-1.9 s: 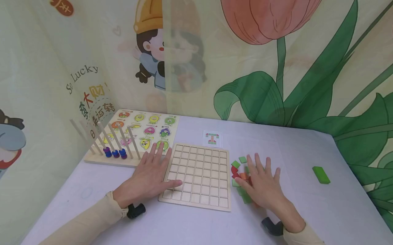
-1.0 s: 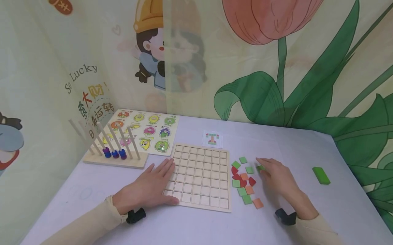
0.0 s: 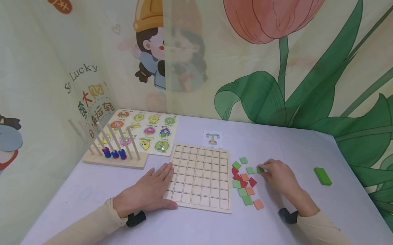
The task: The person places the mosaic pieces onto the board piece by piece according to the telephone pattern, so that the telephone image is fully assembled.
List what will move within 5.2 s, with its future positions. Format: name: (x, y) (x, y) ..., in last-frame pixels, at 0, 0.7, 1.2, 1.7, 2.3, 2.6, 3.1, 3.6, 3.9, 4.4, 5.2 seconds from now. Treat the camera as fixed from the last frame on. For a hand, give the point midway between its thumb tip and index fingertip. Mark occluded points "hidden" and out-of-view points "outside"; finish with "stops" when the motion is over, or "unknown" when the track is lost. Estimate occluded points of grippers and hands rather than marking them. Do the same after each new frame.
green square tile: (260, 169) (237, 166) (216, 165) stops
right hand: (259, 172) (236, 168) (216, 167) (214, 168) (214, 168) (215, 168) (217, 166) (239, 170) (238, 174) (235, 172) (232, 171)

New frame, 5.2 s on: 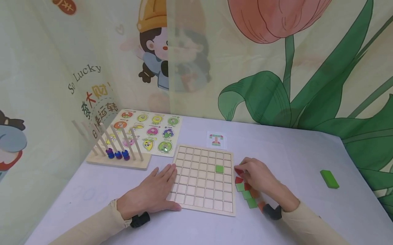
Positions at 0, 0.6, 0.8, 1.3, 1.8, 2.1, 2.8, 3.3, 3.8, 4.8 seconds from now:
red quarter-circle tile: (238, 170) (242, 168) (238, 164) (221, 160) stops
right hand: (236, 172) (239, 171) (235, 167) (219, 163) (216, 162) (216, 161) (216, 161) (234, 161) (246, 163) (248, 163)

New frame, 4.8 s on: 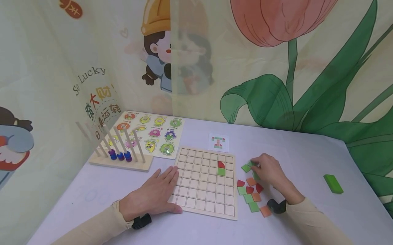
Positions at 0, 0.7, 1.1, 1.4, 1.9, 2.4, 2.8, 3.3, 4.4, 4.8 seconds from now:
light green square tile: (251, 164) (223, 160) (214, 161) stops
light green square tile: (255, 176) (255, 176) (255, 176) (255, 176) (255, 176) (255, 176) (255, 176) (255, 176) (248, 170) (219, 160)
right hand: (250, 166) (222, 162) (212, 162) (212, 163) (212, 163) (222, 161) (244, 167) (254, 178) (244, 172) (218, 162)

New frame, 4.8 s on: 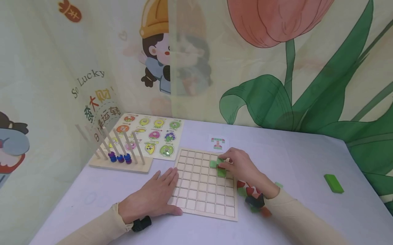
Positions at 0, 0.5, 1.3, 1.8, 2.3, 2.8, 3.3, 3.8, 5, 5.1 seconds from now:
light green square tile: (219, 161) (206, 162) stops
green square tile: (246, 168) (246, 168) (246, 168) (246, 168) (246, 168) (245, 168) (245, 168) (232, 164) (197, 161) (198, 161)
right hand: (218, 162) (203, 163) (202, 164) (211, 162) (243, 167) (244, 170) (244, 171) (230, 164) (195, 162) (195, 162)

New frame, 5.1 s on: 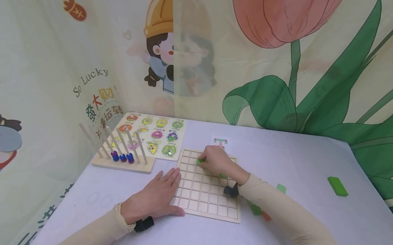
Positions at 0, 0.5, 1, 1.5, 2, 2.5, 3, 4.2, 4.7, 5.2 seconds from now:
red quarter-circle tile: (243, 186) (243, 186) (243, 186) (243, 186) (243, 186) (243, 184) (243, 181) (246, 180) (247, 179) (227, 167)
right hand: (197, 163) (197, 163) (204, 161) (233, 165) (244, 181) (240, 187) (245, 189) (245, 182) (245, 182) (224, 171)

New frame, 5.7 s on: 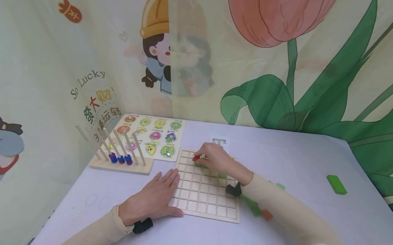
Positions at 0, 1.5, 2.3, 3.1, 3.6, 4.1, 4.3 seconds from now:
right hand: (194, 160) (199, 157) (250, 177) (253, 187) (241, 196) stops

